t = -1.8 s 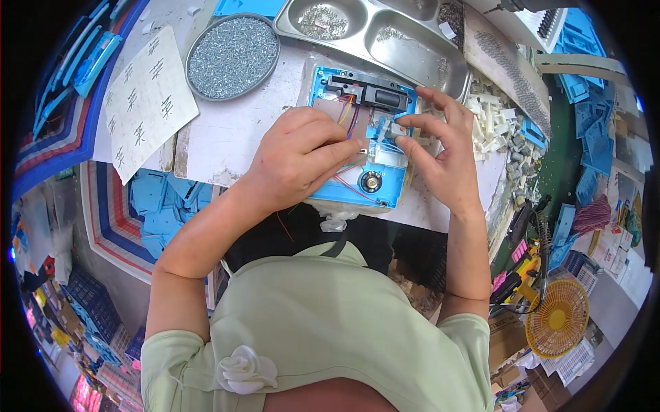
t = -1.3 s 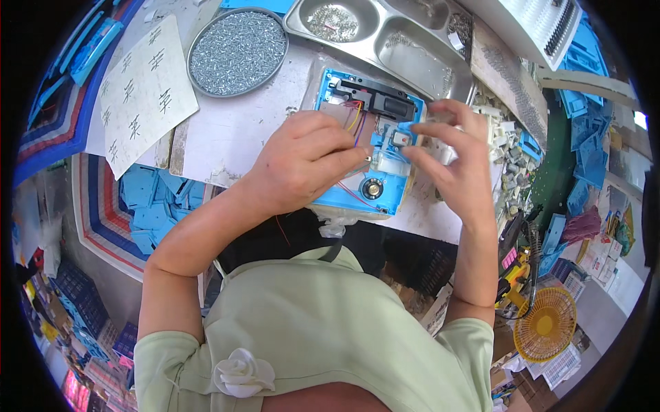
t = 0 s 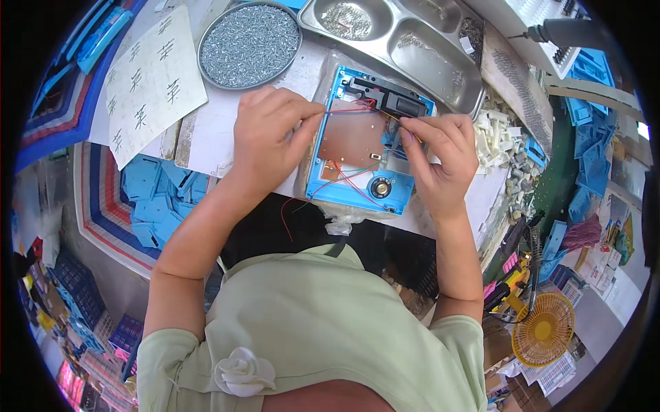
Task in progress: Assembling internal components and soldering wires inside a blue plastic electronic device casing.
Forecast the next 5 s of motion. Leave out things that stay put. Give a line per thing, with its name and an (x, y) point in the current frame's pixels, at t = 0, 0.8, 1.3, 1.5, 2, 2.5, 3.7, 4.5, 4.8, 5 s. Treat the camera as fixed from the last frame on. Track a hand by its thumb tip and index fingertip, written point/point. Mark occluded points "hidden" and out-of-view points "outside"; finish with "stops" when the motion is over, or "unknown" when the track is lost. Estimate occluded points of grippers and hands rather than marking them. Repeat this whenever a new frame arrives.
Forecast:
black soldering iron: (534, 272) (534, 272) (534, 272) (540, 281) (522, 250) (458, 213) (462, 211) (462, 214) (454, 214) (453, 213)
thin purple wire: (342, 111) (412, 130) (404, 128) hidden hidden hidden (402, 132) hidden hidden hidden
left hand: (313, 121)/(323, 108) (397, 128)/(404, 120) (400, 136)/(401, 129) (401, 138)/(403, 129) (396, 136)/(398, 132) (394, 137)/(397, 126) (396, 136)/(401, 127) (394, 141)/(406, 139) stops
right hand: (401, 135)/(404, 124) (429, 139)/(437, 133) (527, 293)/(525, 284) (538, 282)/(538, 273) (492, 263)/(500, 253) (436, 207)/(456, 197) (438, 207)/(461, 201) (437, 210)/(460, 204) (431, 212)/(453, 205) (430, 212)/(451, 203)

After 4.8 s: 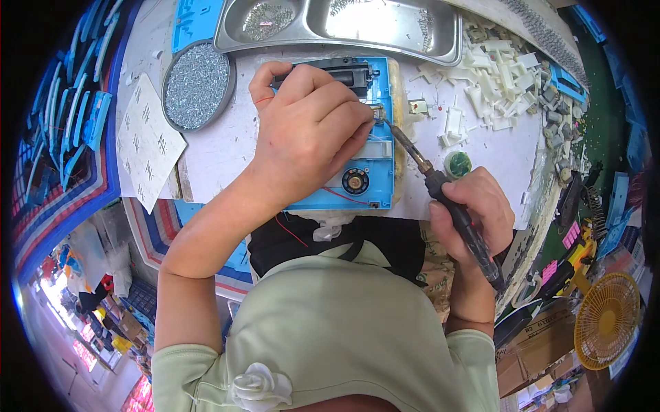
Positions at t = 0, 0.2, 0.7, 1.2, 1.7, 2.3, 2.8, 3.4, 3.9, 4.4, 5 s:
black soldering iron: (445, 199) (443, 198) (449, 201) (451, 198) (463, 198) (479, 196) (425, 152) (406, 141) (360, 76) (363, 68) (347, 186)
thin red wire: hidden hidden hidden hidden hidden (275, 108) hidden hidden hidden (330, 91) (327, 98)
left hand: (357, 122)/(362, 115) (358, 121)/(362, 116) (359, 122)/(363, 117) (359, 122)/(364, 116) (361, 124)/(369, 114) (256, 140)/(262, 116) (326, 135)/(335, 117) (338, 149)/(346, 137) (332, 105)/(339, 92) (330, 98)/(340, 92) (323, 106)/(314, 99)
right hand: (430, 197)/(449, 183) (428, 197)/(446, 182) (434, 199)/(455, 183) (436, 197)/(458, 181) (446, 196)/(470, 178) (476, 187)/(500, 170) (434, 152)/(463, 117) (415, 146)/(440, 104) (342, 113)/(355, 50) (346, 94)/(360, 37) (420, 172)/(445, 146)

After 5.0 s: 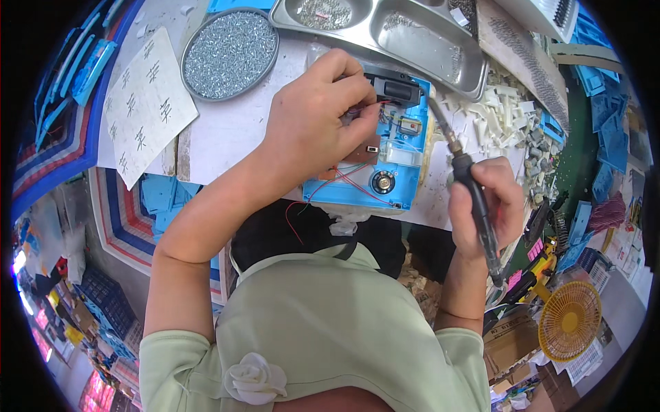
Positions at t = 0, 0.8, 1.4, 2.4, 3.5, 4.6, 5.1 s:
black soldering iron: (468, 183) (437, 179) (439, 182) (442, 173) (479, 198) (491, 205) (457, 217)
thin red wire: (384, 103) (370, 105) (370, 106) (374, 104) hidden (364, 97) (364, 97)
thin white speaker wire: (354, 171) (354, 171) (354, 171) (354, 171) hidden (400, 154) (386, 171)
left hand: (369, 109)/(365, 100) (370, 108)/(364, 100) (370, 109)/(365, 101) (372, 106)/(369, 98) (391, 143)/(390, 131) (388, 152)/(394, 146) (374, 164)/(382, 158)
right hand: (448, 183)/(477, 166) (421, 177)/(440, 163) (425, 183)/(438, 171) (427, 170)/(441, 153) (464, 195)/(486, 183) (478, 207)/(498, 194) (448, 222)/(457, 203)

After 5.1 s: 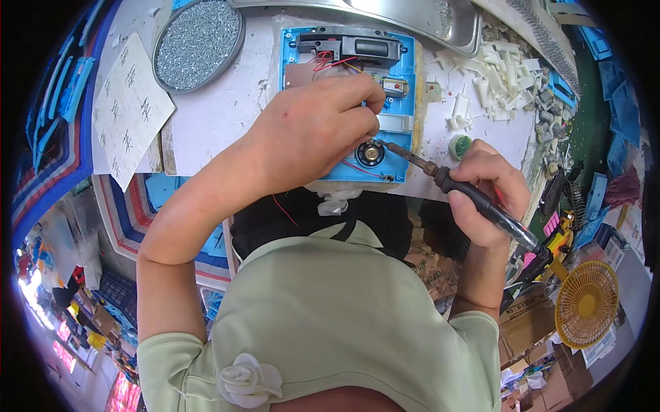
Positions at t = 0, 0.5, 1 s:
right hand: (448, 194)/(457, 171) (442, 192)/(449, 168) (459, 196)/(471, 170)

